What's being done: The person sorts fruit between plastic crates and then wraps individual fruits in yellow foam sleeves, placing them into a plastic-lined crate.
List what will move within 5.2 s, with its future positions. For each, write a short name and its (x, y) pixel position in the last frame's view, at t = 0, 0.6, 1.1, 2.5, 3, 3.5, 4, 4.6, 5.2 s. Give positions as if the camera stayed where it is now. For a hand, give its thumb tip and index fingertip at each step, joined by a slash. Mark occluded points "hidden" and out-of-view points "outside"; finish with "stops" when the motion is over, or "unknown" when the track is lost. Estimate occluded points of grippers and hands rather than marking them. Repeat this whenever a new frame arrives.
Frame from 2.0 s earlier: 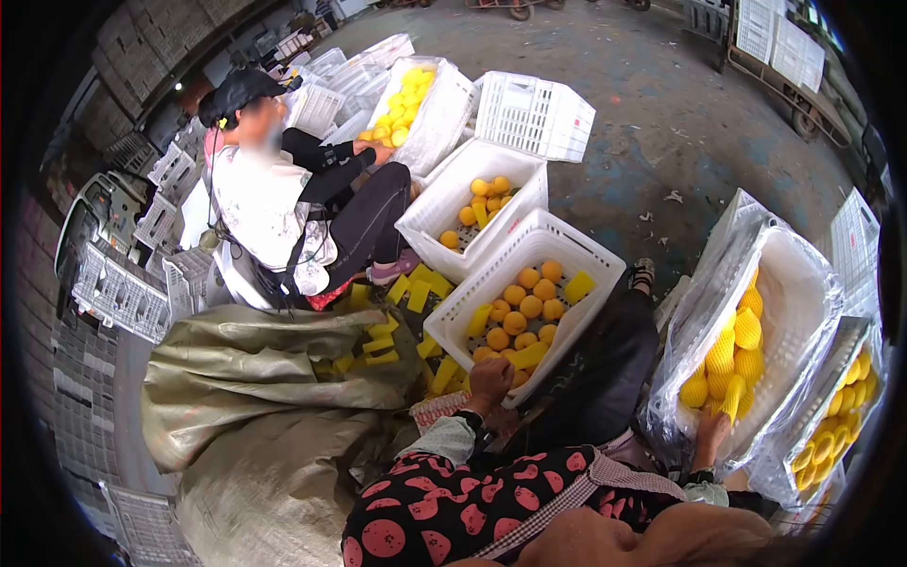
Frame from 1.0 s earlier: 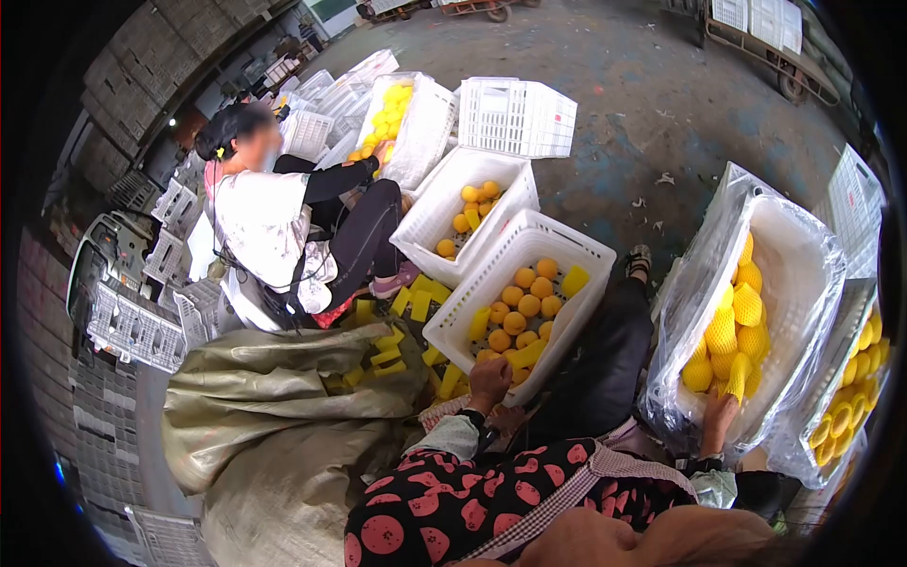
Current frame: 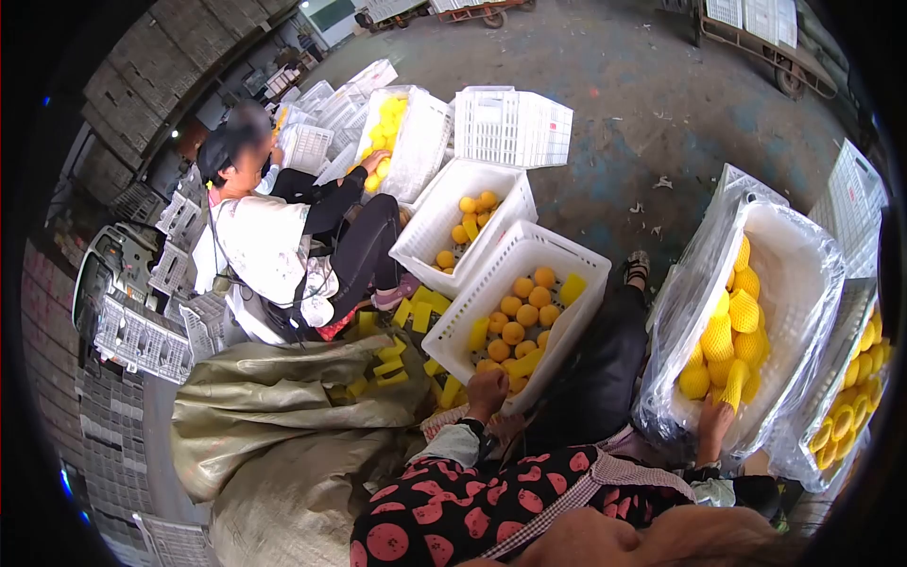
right hand: (710, 399)/(726, 393) (704, 398)/(714, 401) (701, 397)/(710, 403) unknown

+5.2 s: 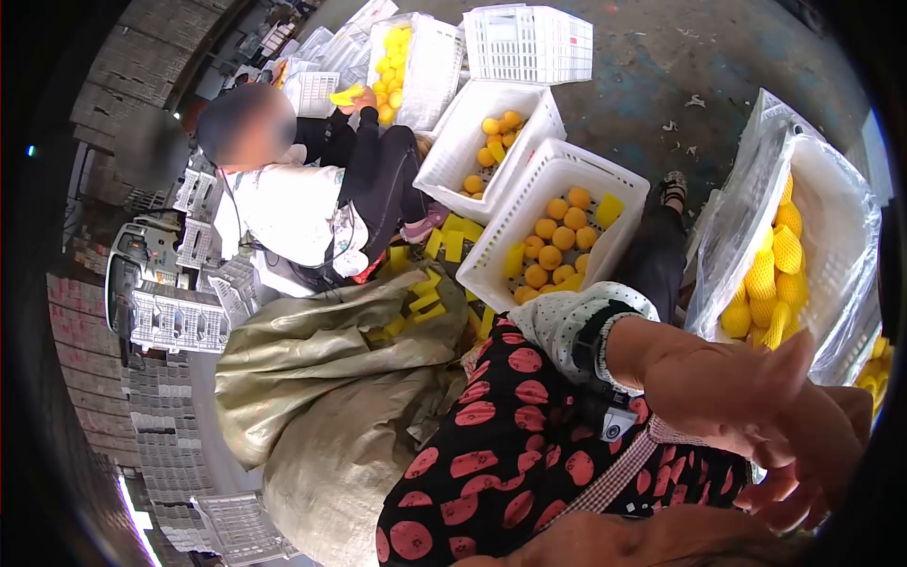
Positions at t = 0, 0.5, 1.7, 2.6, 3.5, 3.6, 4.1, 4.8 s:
flat yellow foam sleeve: (563, 288) (563, 288) (563, 288) (563, 288) (563, 288) (565, 287) (551, 225) (559, 201)
left hand: (810, 391)/(795, 521) (819, 378)/(774, 524) (541, 254)/(541, 260) (561, 240)/(559, 242) (550, 256)/(545, 251) (557, 277)/(553, 266) (544, 255)/(531, 252) (546, 258)/(538, 253)
right hand: (701, 277)/(713, 275) (715, 299)/(728, 293) (752, 343)/(768, 344) stops

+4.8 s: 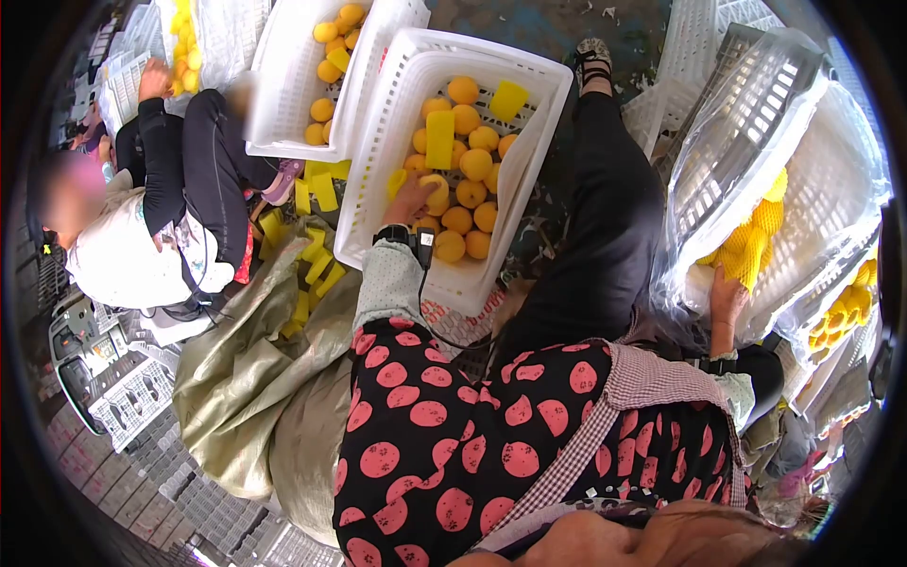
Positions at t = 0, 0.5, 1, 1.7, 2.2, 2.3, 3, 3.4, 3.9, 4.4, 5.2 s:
yellow foam net sleeve: (748, 261) (747, 258) (745, 256) (744, 249) stops
round orange fruit: (434, 189) (433, 201) (449, 251) stops
left hand: (439, 187)/(426, 179) (436, 194)/(429, 189) (446, 246)/(440, 236) (451, 256)/(440, 252) (442, 256)/(432, 263) (441, 256)/(431, 263) stops
right hand: (722, 263)/(737, 266) (719, 267)/(734, 267) (721, 262)/(740, 256) stops

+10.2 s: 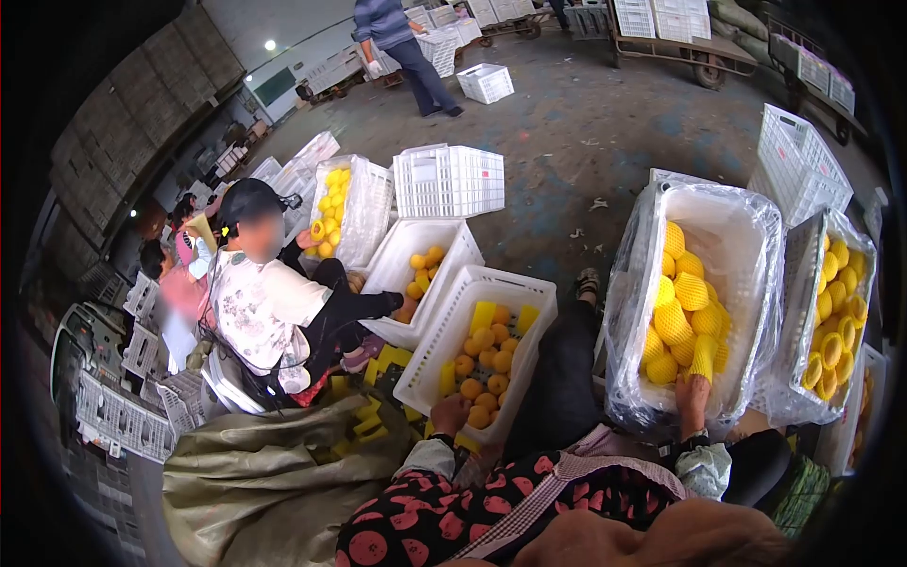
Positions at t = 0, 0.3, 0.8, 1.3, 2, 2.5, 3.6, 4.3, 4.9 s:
empty white plastic crate: (437, 54) (437, 54) (437, 54) (437, 54) (437, 54) (437, 54) (437, 54) (437, 54) (410, 364)
left hand: (468, 402)/(462, 404) (469, 402)/(462, 404) (468, 403)/(461, 404) (468, 402)/(460, 405) (469, 403)/(460, 406) (442, 295)/(415, 270) (547, 320)/(539, 309) (445, 417)/(431, 411) (427, 442)/(421, 437)

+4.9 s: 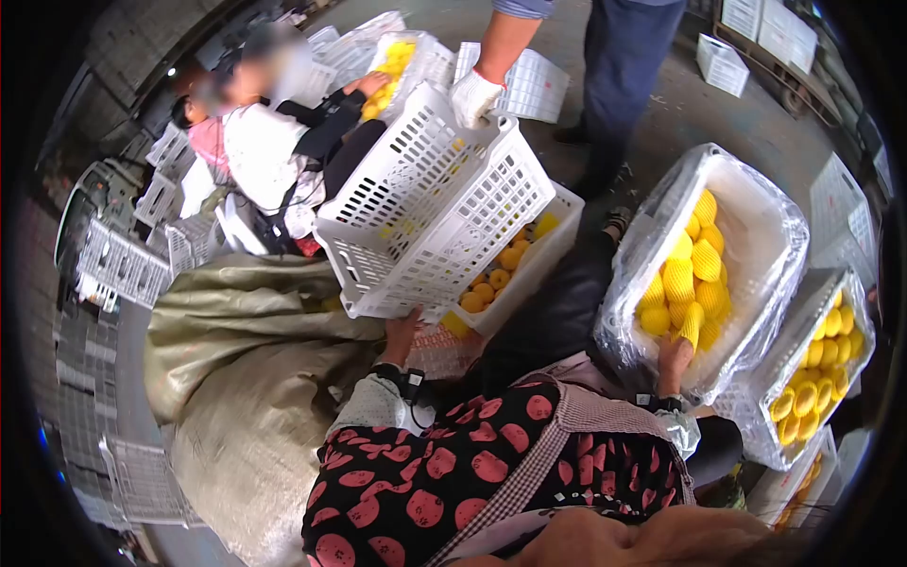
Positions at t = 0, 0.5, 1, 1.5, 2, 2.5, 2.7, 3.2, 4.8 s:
yellow foam net sleeve: (690, 326) (691, 327) (694, 324) (687, 329) (691, 327) (691, 327) (693, 326) (710, 319) (555, 162)
empty white plastic crate: (432, 210) (450, 198) stops
left hand: (419, 308)/(414, 304) (403, 278)/(394, 275) (451, 300)/(449, 307) (515, 272)/(513, 270) (488, 315)/(480, 297) (487, 319)/(477, 312) (489, 317)/(482, 312) (446, 256)/(454, 258) (482, 238)/(465, 231)
right hand: (668, 335)/(677, 345) (666, 336)/(679, 338) (676, 330)/(696, 314) (666, 338)/(665, 340) (669, 332)/(677, 330) (666, 334)/(670, 340) (669, 333)/(673, 341) (682, 322)/(695, 336) (549, 185)/(544, 165)

